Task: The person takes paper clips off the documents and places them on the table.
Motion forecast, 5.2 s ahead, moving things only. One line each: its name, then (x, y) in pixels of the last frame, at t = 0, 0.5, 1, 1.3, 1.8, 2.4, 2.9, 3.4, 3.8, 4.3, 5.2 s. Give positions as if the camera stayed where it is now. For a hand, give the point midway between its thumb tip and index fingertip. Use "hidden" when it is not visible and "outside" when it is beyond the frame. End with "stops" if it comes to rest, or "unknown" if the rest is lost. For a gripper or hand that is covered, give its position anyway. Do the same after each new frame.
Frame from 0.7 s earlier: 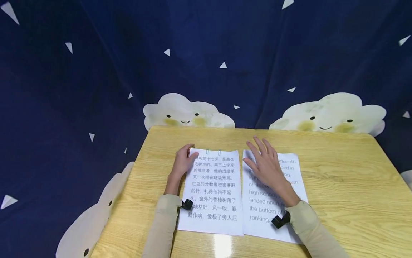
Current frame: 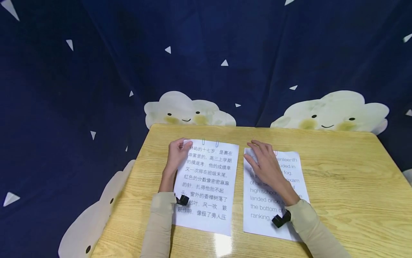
Chinese text document: (206, 183) (219, 185) (235, 192) (241, 193) (245, 194) stops
blue paper clip: (217, 144) (217, 144) (217, 144) (217, 144) (264, 148) stops
left hand: (195, 143) (204, 142) (219, 147) (224, 149) (227, 150) stops
right hand: (248, 149) (248, 146) (255, 145) (257, 147) stops

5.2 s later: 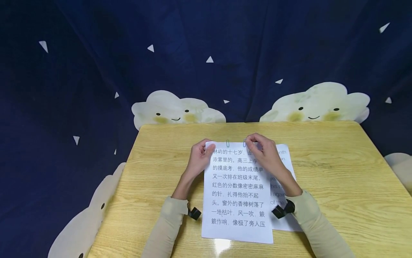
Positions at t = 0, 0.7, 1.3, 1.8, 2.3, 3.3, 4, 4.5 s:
blue paper clip: (245, 143) (245, 143) (251, 139) (255, 138) (256, 138) (258, 137) (264, 136) (269, 135)
right hand: (247, 142) (248, 141) (254, 137) (259, 136) (259, 135) (261, 136) (267, 134) (272, 134)

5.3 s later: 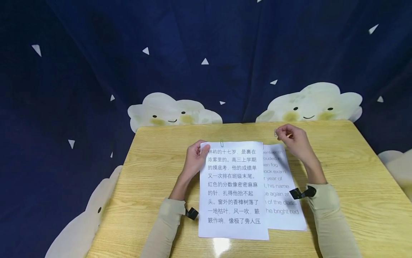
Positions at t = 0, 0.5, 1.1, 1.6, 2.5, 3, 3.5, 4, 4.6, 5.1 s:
blue paper clip: (276, 133) (280, 133) (284, 134) (286, 135) (289, 141) stops
right hand: (278, 132) (283, 131) (287, 132) (289, 133) (292, 140) (293, 141) (293, 141) (294, 140) (296, 139) (298, 138)

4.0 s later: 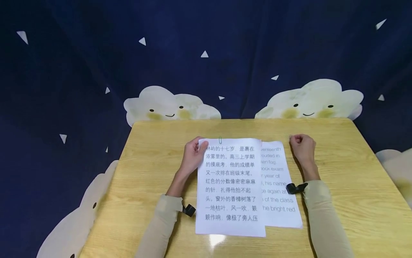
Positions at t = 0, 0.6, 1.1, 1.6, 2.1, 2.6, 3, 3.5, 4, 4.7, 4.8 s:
Chinese text document: (230, 184) (230, 185) (230, 185) (230, 185) (231, 186) (232, 186) (232, 186) (232, 188) (234, 189) (236, 193) (236, 193)
left hand: (211, 143) (211, 143) (212, 143) (212, 143) (213, 144) (213, 144) (213, 144) (215, 144) (217, 145) (221, 147) (221, 148)
right hand: (293, 138) (295, 137) (297, 136) (296, 134) (287, 131) (274, 128) (265, 129) (256, 133) (248, 138) (242, 145) (241, 146)

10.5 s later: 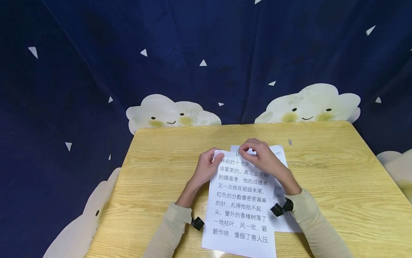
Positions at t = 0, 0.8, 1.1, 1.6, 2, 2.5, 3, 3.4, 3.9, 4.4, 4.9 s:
Chinese text document: (241, 201) (241, 201) (241, 201) (241, 200) (240, 199) (239, 198) (239, 197) (238, 196) stops
green paper clip: (238, 153) (238, 152) (238, 151) (243, 149) (249, 144) (257, 141) (264, 138) (268, 138) (274, 136) (279, 135) (284, 135)
left hand: (226, 155) (227, 155) (226, 155) (226, 154) (225, 154) (223, 153) (221, 152) (220, 152) stops
right hand: (240, 152) (241, 152) (241, 151) (246, 148) (253, 144) (261, 141) (268, 139) (271, 137) (277, 135) (281, 135) (286, 134)

